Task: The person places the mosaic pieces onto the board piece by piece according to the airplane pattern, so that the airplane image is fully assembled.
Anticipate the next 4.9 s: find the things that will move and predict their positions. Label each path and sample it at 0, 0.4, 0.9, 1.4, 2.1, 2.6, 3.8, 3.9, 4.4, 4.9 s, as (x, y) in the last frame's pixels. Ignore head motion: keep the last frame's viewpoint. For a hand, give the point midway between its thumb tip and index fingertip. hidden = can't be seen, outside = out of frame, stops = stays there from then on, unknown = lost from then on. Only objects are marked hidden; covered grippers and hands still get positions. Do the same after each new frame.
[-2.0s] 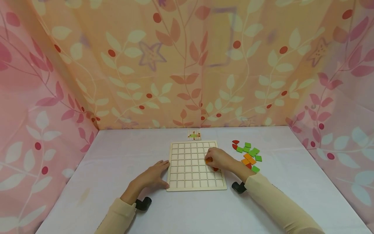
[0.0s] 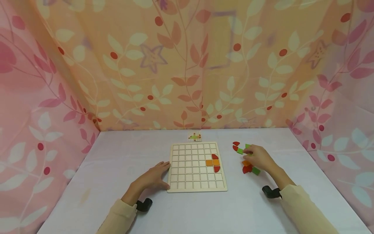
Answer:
orange square tile: (252, 162) (252, 162) (252, 162) (253, 162) (253, 161) (253, 159) (247, 156) (245, 156) (234, 158) (225, 159)
right hand: (243, 156) (250, 161) (253, 165) (252, 165) (252, 165) (250, 162) (242, 159) (241, 159) (231, 159) (223, 161)

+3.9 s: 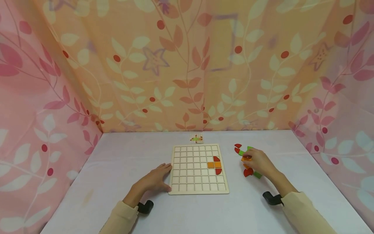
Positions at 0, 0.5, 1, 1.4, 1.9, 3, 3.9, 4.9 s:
orange square tile: (247, 158) (235, 160) (227, 161) (220, 163) (214, 168) (212, 170) stops
right hand: (243, 161) (233, 161) (225, 163) (217, 167) (210, 173) (209, 174) (217, 163) (239, 152)

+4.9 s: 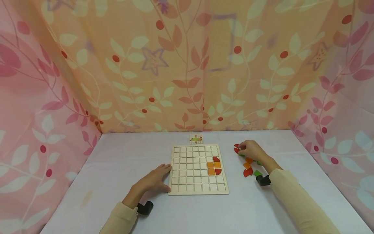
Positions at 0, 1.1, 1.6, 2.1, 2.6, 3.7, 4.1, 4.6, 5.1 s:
green square tile: (241, 153) (241, 152) (239, 151) (234, 154) (224, 156) (207, 162) (204, 162) stops
right hand: (238, 152) (239, 154) (236, 154) (232, 154) (222, 157) (204, 165) (200, 166) stops

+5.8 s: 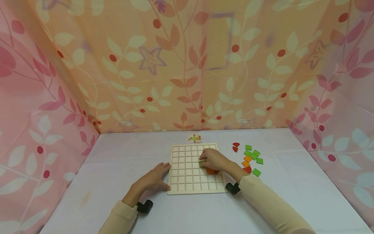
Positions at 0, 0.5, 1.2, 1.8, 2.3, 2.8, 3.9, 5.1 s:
green square tile: (248, 148) (248, 148) (248, 147) (247, 146) (247, 146) (247, 145) (235, 150) (213, 159)
right hand: (200, 164) (217, 151) (239, 144) (244, 147) (245, 149) (244, 147) (232, 153) (209, 163)

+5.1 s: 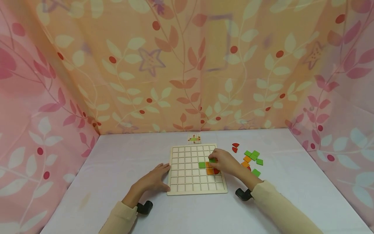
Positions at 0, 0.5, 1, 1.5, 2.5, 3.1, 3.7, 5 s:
green square tile: (213, 160) (204, 166) (202, 168) (202, 169) stops
right hand: (208, 164) (201, 170) (198, 173) (198, 174) (198, 174) (205, 166) (220, 157) (256, 161)

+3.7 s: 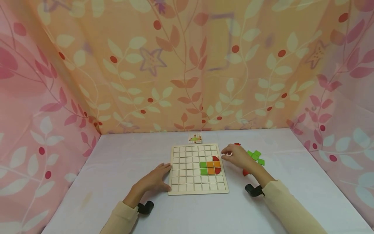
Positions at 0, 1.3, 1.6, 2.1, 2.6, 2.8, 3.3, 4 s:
green square tile: (261, 162) (261, 159) (261, 160) (257, 158) (240, 157) (233, 157) (215, 157) (202, 161)
right hand: (221, 157) (258, 161) (259, 163) (255, 162) (238, 159) (231, 158) (213, 159) (199, 164)

